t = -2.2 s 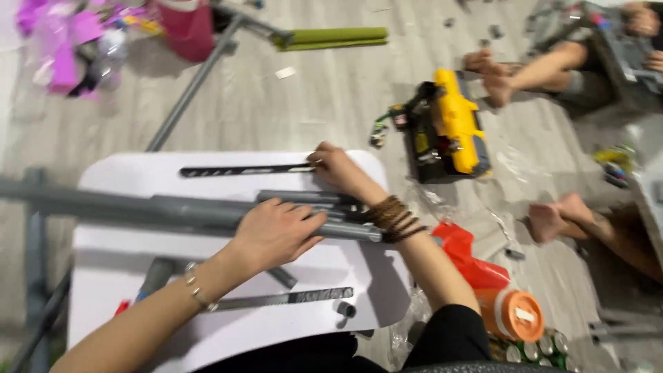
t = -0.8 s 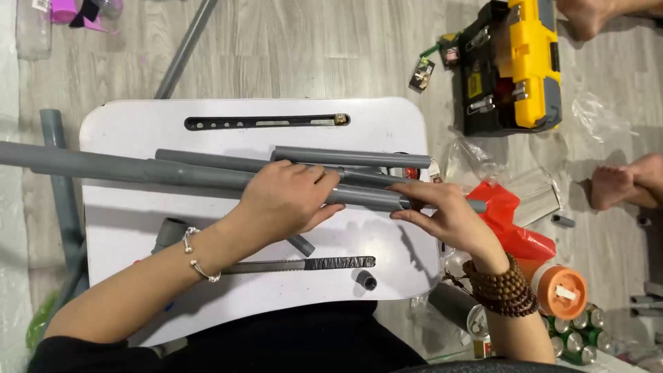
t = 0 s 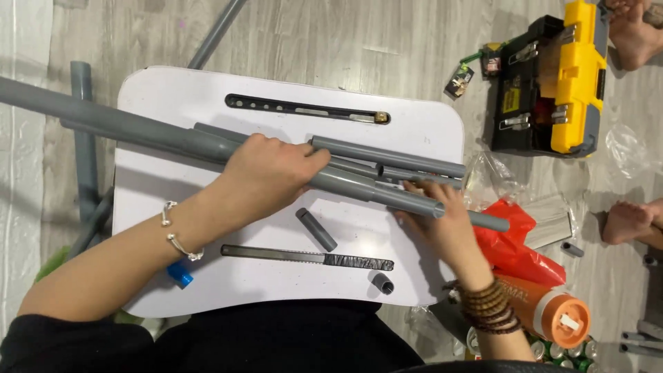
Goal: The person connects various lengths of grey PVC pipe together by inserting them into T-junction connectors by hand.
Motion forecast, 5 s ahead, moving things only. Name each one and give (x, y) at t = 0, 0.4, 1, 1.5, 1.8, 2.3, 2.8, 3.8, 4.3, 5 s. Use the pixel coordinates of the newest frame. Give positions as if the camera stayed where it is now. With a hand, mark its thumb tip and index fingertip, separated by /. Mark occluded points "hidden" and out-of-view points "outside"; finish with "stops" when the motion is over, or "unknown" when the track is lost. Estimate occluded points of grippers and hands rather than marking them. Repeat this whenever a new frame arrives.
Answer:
long thick grey PVC pipe: (166, 139) (166, 147) (172, 148) (197, 152) (196, 152) (193, 156) (167, 149) (147, 155) (163, 160) (183, 164)
long thin grey PVC pipe: (357, 186) (335, 185) (339, 191) (347, 182) (349, 182) (345, 180) (332, 179) (333, 192) (339, 192) (349, 191)
short grey pipe with slanted cut end: (406, 202) (401, 215) (395, 216) (397, 208) (400, 209) (401, 203) (397, 200) (399, 203) stops
left hand: (297, 183)/(313, 158) (312, 211)/(315, 177) (318, 206)/(334, 172) (321, 203)/(330, 169) (325, 202)/(322, 176) (325, 196)/(317, 178) (332, 190)/(319, 169) (341, 204)/(318, 175) (336, 202)/(324, 164) (349, 210)/(328, 174)
right hand: (397, 216)/(404, 186) (342, 207)/(345, 175) (336, 198)/(340, 177) (315, 195)/(329, 173) (311, 199)/(320, 178) (314, 196)/(325, 180) (316, 189)/(322, 174) (403, 230)/(418, 184) (371, 211)/(378, 190) (371, 199)/(381, 193)

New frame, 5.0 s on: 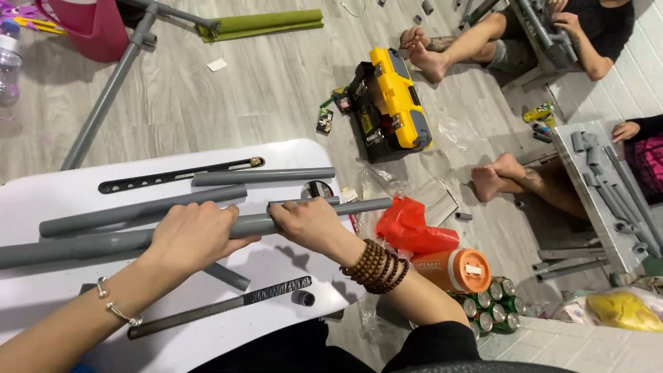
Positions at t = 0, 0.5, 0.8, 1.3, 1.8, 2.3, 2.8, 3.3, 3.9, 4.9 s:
long thick grey PVC pipe: (73, 249) (34, 255) (49, 248) (35, 260) (63, 251) (60, 254) (61, 253) (63, 252) (62, 248) (66, 245)
long thin grey PVC pipe: (243, 218) (264, 211) (264, 213) (241, 219) stops
short grey pipe with slanted cut end: (295, 221) (316, 287) (315, 273) (310, 214) (299, 223) (295, 230) (297, 225) (295, 226) (290, 226) (284, 236)
tiny grey pipe stub: (302, 297) (297, 268) (293, 249) (287, 215) (276, 217) (269, 222) (270, 222) (271, 221) hidden hidden
right hand: (276, 224)/(281, 216) (308, 318)/(301, 271) (296, 287)/(295, 267) (293, 210)/(295, 207) (274, 223)/(277, 220) (270, 230)/(273, 222) (271, 230)/(276, 212) (270, 231)/(274, 211) (268, 229)/(267, 218) (262, 244)/(266, 249)

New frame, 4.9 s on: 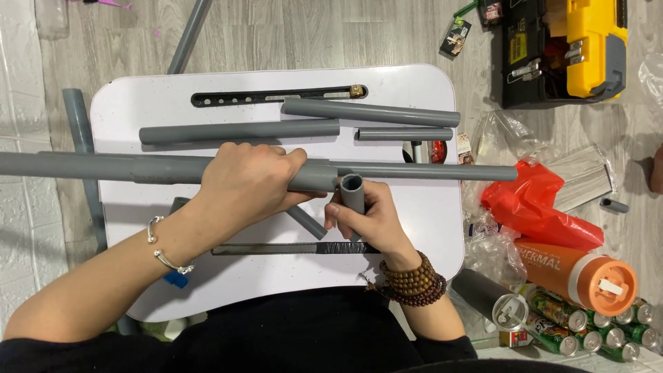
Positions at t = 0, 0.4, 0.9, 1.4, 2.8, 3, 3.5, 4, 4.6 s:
short grey pipe with slanted cut end: (353, 201) (353, 198) (377, 193) (366, 189) (367, 202) (373, 197) (383, 196) (363, 205) (387, 204)
tiny grey pipe stub: hidden (335, 183) (352, 177) (347, 175) hidden hidden (354, 182) (340, 195) (344, 188)
right hand: (325, 205)/(329, 212) (324, 206)/(324, 213) (347, 185)/(341, 199) (336, 186)/(333, 209) (333, 218)/(315, 186) (339, 214)/(321, 188) (341, 200)/(332, 197) (344, 231)/(341, 193) (408, 147)/(402, 132)

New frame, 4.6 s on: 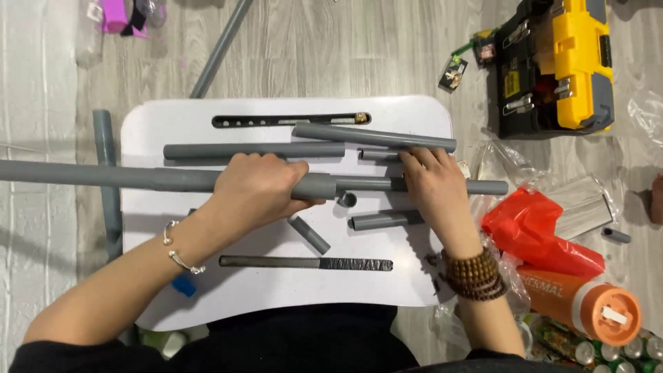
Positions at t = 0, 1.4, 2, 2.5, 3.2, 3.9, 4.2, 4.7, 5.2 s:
long thick grey PVC pipe: (145, 178) (119, 191) (129, 189) (135, 186) (140, 183) (108, 192) (108, 191) (104, 192) (100, 189)
long thin grey PVC pipe: (316, 180) (310, 184) (311, 183) (315, 183) (314, 181) (279, 194) (278, 192) (272, 193) (268, 188)
short thin grey pipe: (399, 156) (341, 199) (341, 197) (327, 198) (337, 190) hidden hidden hidden hidden
left hand: (316, 203)/(294, 179) (320, 207)/(291, 184) (320, 207)/(295, 178) (316, 204)/(298, 179) (323, 205)/(296, 182) (314, 206)/(301, 191) (315, 205)/(298, 192) (307, 210)/(290, 194) (301, 209)/(291, 187)
right hand: (408, 169)/(402, 155) (364, 172)/(358, 161) (355, 205)/(354, 170) (338, 206)/(335, 169) (346, 200)/(346, 194) (322, 237)/(293, 213) (330, 233)/(303, 213) (333, 239)/(301, 210) (318, 230)/(287, 208)

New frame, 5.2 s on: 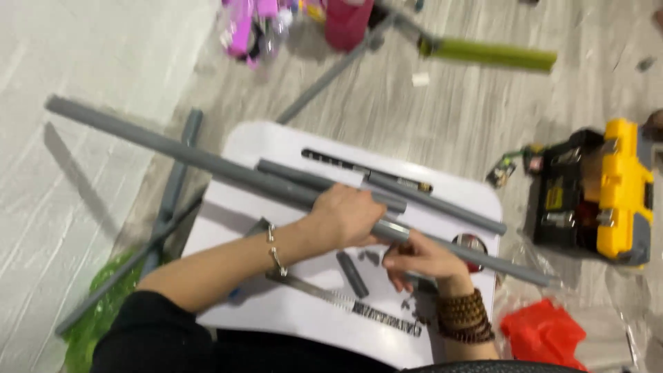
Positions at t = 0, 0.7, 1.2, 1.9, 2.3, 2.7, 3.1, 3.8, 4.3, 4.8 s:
long thick grey PVC pipe: (228, 170) (234, 171) (229, 173) (228, 167) (230, 168) (227, 162) (225, 166) (251, 175) stops
long thin grey PVC pipe: (352, 212) (359, 213) (353, 217) (348, 216) (354, 218) (341, 216) (338, 213) (351, 219) (349, 217) (341, 215)
short thin grey pipe: hidden (416, 234) (414, 232) hidden hidden hidden hidden (411, 233) (427, 240) (426, 247)
left hand: (377, 239)/(371, 218) (382, 240)/(365, 219) (382, 238)/(363, 217) (378, 238)/(363, 220) (383, 240)/(365, 221) (378, 237)/(359, 217) (374, 235)/(358, 215) (388, 240)/(359, 220) stops
right hand: (384, 262)/(361, 235) (428, 240)/(409, 243) (421, 242)/(414, 235) (424, 242)/(385, 249) (413, 225)/(400, 262) (397, 234)/(364, 249) (387, 238)/(379, 253) (411, 248)/(399, 247) (460, 251)/(438, 254) (430, 252)/(427, 268)

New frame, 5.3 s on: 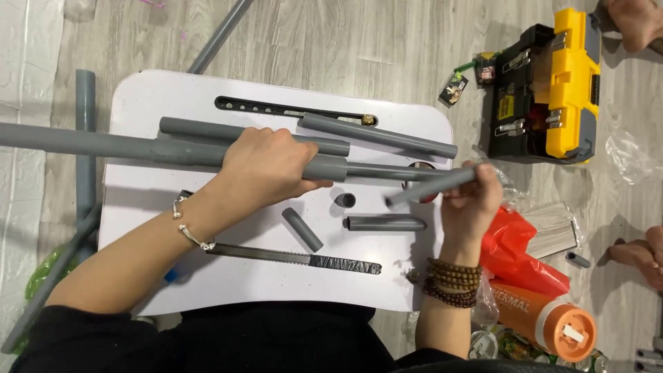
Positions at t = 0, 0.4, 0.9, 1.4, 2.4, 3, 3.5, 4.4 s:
long thin grey PVC pipe: (280, 165) (273, 164) (277, 165) (264, 170) (249, 167) (257, 169) (277, 165) (283, 165)
short grey pipe with slanted cut end: (384, 223) (384, 223) (384, 223) (378, 253) (370, 260) stops
short thin grey pipe: (433, 186) (379, 169) (399, 205) (354, 293) (336, 218) (355, 211) stops
short grey pipe piece: (302, 229) (302, 229) (302, 229) (302, 229) (302, 229) (378, 198) (372, 177) (426, 224)
right hand: (482, 166)/(471, 175) (418, 175)/(418, 206) (438, 171)/(432, 174) (367, 264)/(381, 249) (347, 229)/(346, 216) (383, 211)/(386, 194) (381, 183)/(376, 163) (416, 229)/(421, 213)

